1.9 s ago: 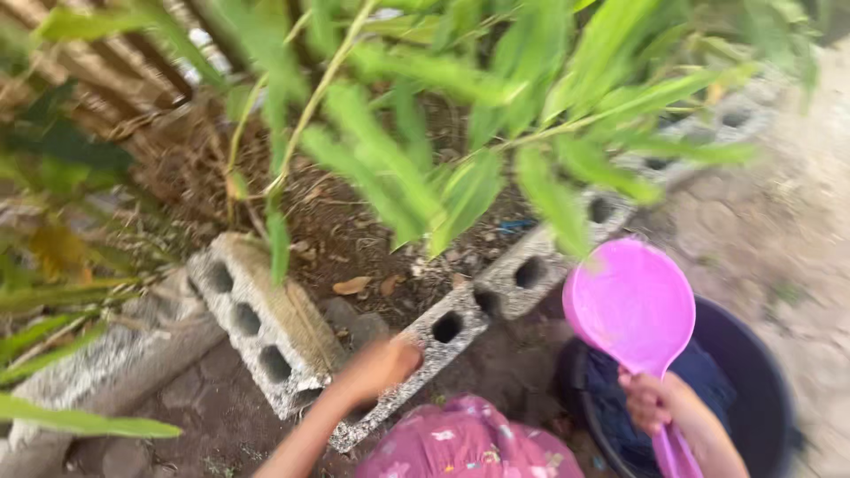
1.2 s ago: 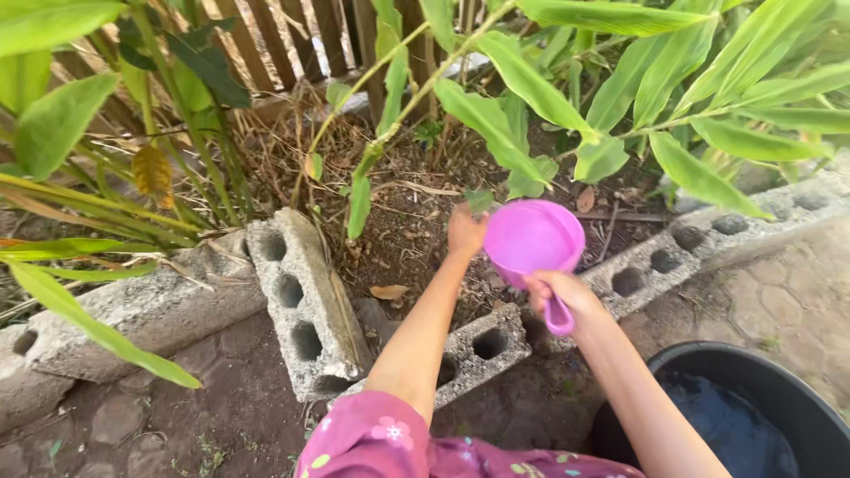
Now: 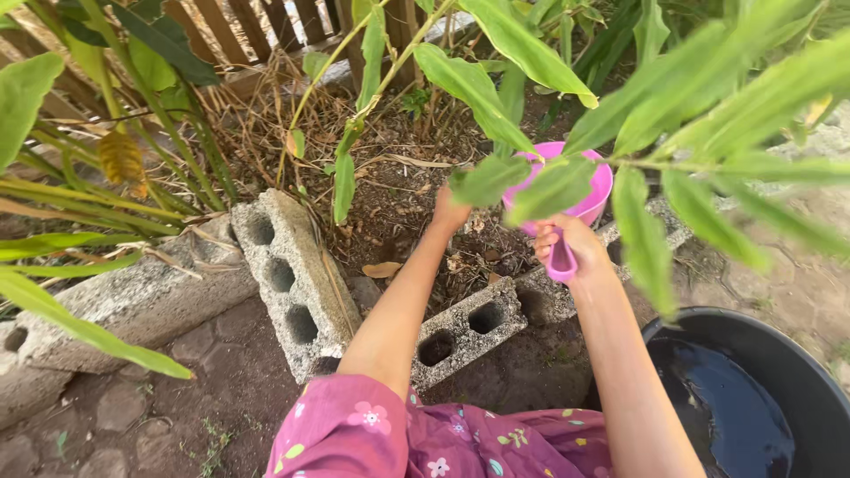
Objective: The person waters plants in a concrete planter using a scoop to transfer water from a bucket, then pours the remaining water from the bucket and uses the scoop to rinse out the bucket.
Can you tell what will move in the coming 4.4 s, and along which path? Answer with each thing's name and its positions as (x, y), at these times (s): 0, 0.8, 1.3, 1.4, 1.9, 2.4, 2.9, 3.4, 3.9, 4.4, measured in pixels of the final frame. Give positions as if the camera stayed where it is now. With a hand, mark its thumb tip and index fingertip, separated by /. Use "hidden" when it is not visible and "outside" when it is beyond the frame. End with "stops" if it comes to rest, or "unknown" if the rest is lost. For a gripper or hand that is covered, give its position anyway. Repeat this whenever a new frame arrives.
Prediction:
pink plastic water scoop: (563, 206) (559, 207) (532, 224) (515, 230) (409, 200) (405, 193) (411, 203) (412, 203) (411, 179) (415, 180)
left hand: (479, 185)/(476, 175) (472, 203)/(468, 211) (464, 209)/(469, 211) (447, 214)/(449, 221) (360, 195)/(366, 202) (364, 219)/(371, 227) (360, 218)/(359, 230) (372, 210)/(380, 226) (373, 194)/(380, 198) (334, 193)/(314, 177)
right hand: (542, 220)/(544, 221) (544, 234)/(545, 238) (535, 250)/(528, 256) (518, 259)/(513, 264) (424, 231)/(422, 239) (410, 225)/(412, 229) (425, 232)/(425, 238) (427, 225)/(426, 234) (411, 224)/(416, 228) (420, 212)/(421, 215)

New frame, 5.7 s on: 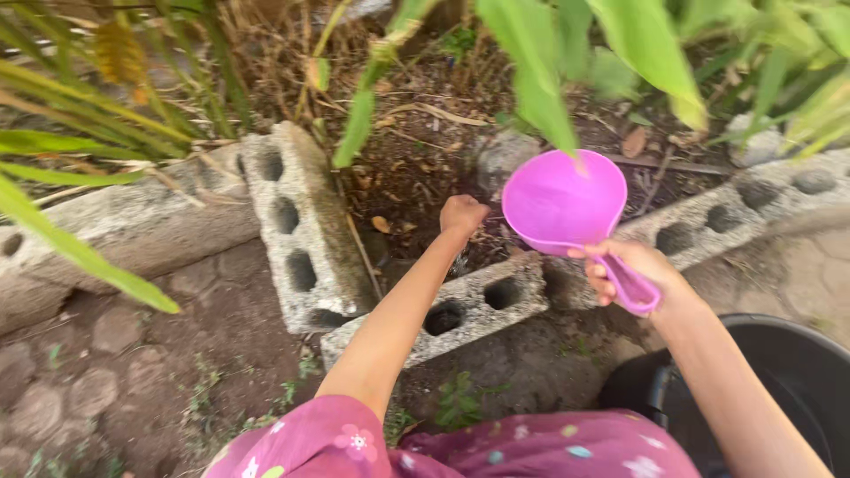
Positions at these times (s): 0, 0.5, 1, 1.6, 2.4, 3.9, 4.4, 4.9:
pink plastic water scoop: (568, 212) (632, 171) (613, 152) (673, 188) (748, 421) (586, 126) (618, 87) (601, 101)
left hand: (487, 210)/(482, 214) (550, 171)/(550, 185) (520, 154)/(515, 155) (523, 169)/(523, 169) (719, 344)/(731, 327) (507, 132)/(496, 117) (518, 112)/(519, 114) (498, 107)/(490, 119)
right hand: (589, 247)/(571, 253) (629, 223)/(624, 225) (592, 188)/(589, 201) (678, 241)/(649, 243) (716, 452)/(721, 466) (591, 164)/(585, 167) (600, 137)/(603, 141) (592, 154)/(591, 156)

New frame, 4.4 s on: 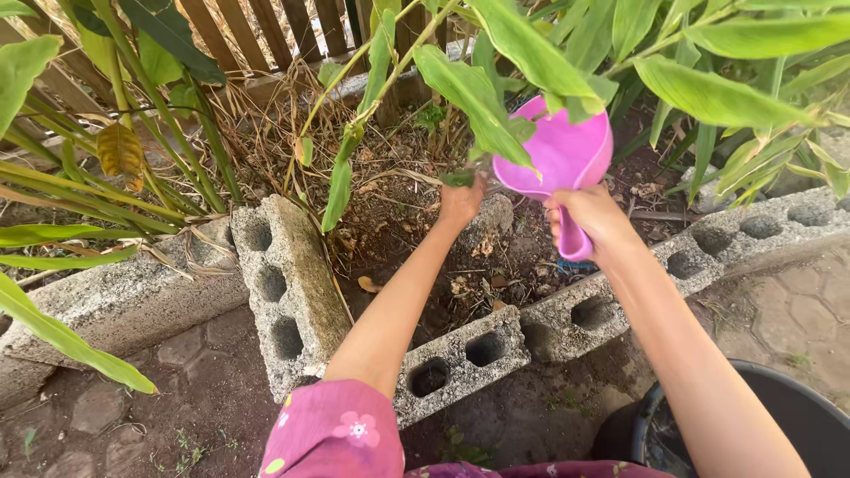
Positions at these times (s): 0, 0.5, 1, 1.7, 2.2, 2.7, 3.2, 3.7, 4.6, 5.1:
pink plastic water scoop: (558, 159) (546, 170) (546, 154) (561, 154) (559, 142) (555, 149) (566, 130) (737, 245) outside outside
left hand: (481, 176)/(483, 178) (462, 174)/(458, 182) (468, 181)/(463, 195) (481, 172)/(483, 164) (491, 180)/(485, 171) (486, 177)/(482, 172) (480, 180)/(463, 171) (548, 248)/(505, 223) (659, 424)/(669, 416) outside
right hand: (548, 202)/(551, 205) (544, 216)/(544, 217) (546, 179)/(541, 182) (549, 179)/(545, 181) (539, 182)/(538, 186) (536, 190)/(537, 195) (543, 196)/(551, 181) (682, 290)/(681, 283) outside outside

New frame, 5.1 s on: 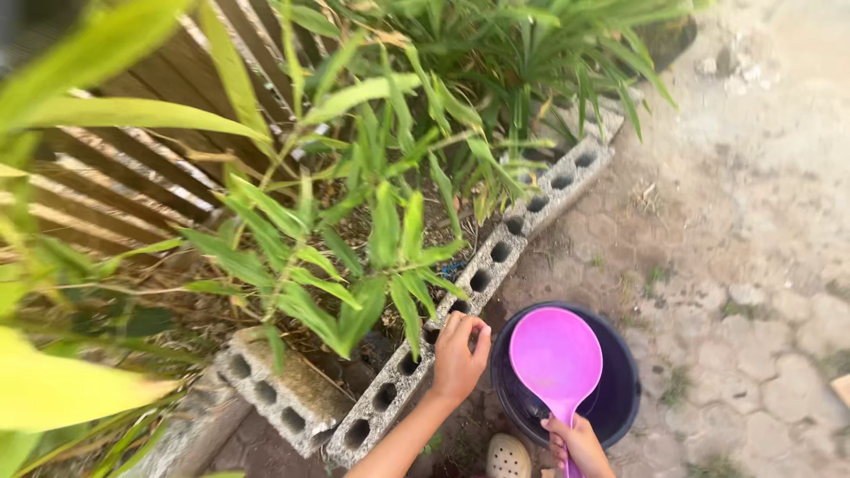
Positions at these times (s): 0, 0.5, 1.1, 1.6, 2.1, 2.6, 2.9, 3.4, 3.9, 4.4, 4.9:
pink plastic water scoop: (556, 365) (497, 253) (439, 221) (400, 223) (366, 211) (346, 186) (328, 167) (267, 163) (206, 159) (311, 130) (377, 107)
left hand: (486, 329)/(481, 329) (396, 275)/(404, 296) (409, 227)/(432, 235) (355, 304)/(354, 293) (351, 278)/(360, 276) (337, 230)/(342, 227) (279, 227)/(282, 216) (275, 228)/(283, 249) (255, 230)/(265, 243) (322, 214)/(329, 219) (354, 176)/(359, 201)
right hand: (544, 421)/(555, 425) (517, 333)/(520, 329) (461, 293)/(471, 286) (430, 288)/(433, 280) (391, 280)/(401, 275) (368, 252)/(378, 252) (355, 238)/(363, 235) (302, 241)/(314, 241) (237, 221)/(256, 226) (339, 209)/(354, 203) (400, 189)/(406, 190)

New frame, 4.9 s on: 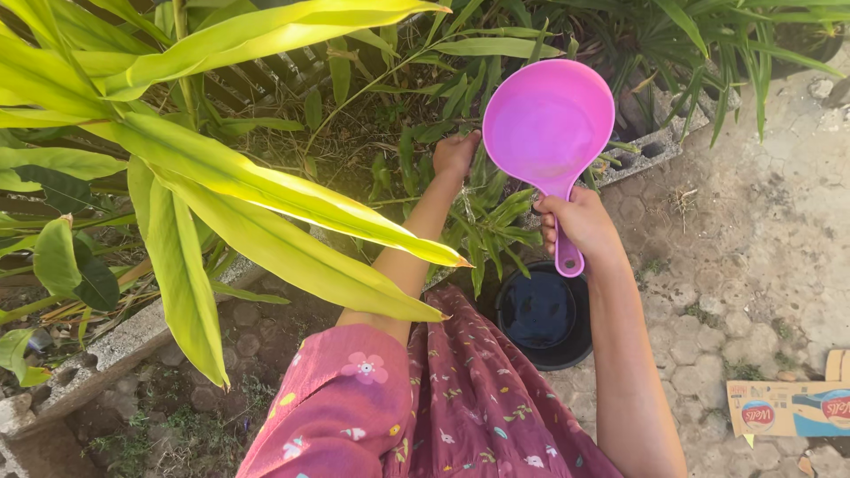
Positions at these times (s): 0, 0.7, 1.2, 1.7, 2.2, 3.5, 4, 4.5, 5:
pink plastic water scoop: (550, 135) (534, 124) (537, 98) (543, 127) (579, 193) (239, 15) (192, 30) (235, 81) (592, 161)
left hand: (477, 132)/(473, 154) (468, 122)/(464, 140) (475, 113)/(479, 119) (410, 146)/(418, 157) (312, 232)/(327, 227) (198, 102)/(121, 116) (280, 114)/(229, 103) (287, 108)/(276, 109) (425, 157)/(424, 151)
right hand: (540, 203)/(543, 205) (527, 188)/(531, 192) (527, 164)/(533, 163) (534, 188)/(540, 193) (589, 245)/(571, 243) (288, 147)/(297, 140) (264, 143)/(265, 141) (275, 215)/(293, 188) (555, 269)/(537, 238)

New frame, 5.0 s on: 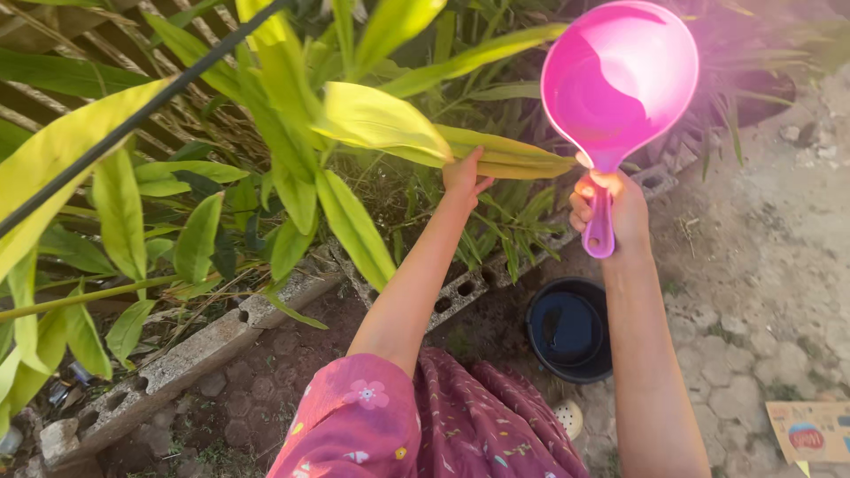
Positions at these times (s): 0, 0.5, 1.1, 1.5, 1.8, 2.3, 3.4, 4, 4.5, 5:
pink plastic water scoop: (618, 96) (660, 288) (609, 332) (583, 319) (558, 342) (630, 335) outside outside outside outside
left hand: (480, 150)/(477, 149) (566, 233)/(570, 233) (571, 332)/(575, 333) (551, 344)/(555, 344) (542, 360)/(546, 361) (561, 351)/(565, 352) (772, 205)/(772, 203) (745, 62)/(745, 63) (721, 9)/(716, 15) outside
right hand: (599, 174)/(583, 161) (665, 327)/(666, 329) (622, 358)/(627, 357) (593, 350)/(597, 344) (573, 361)/(574, 364) (644, 381)/(649, 381) outside outside outside outside

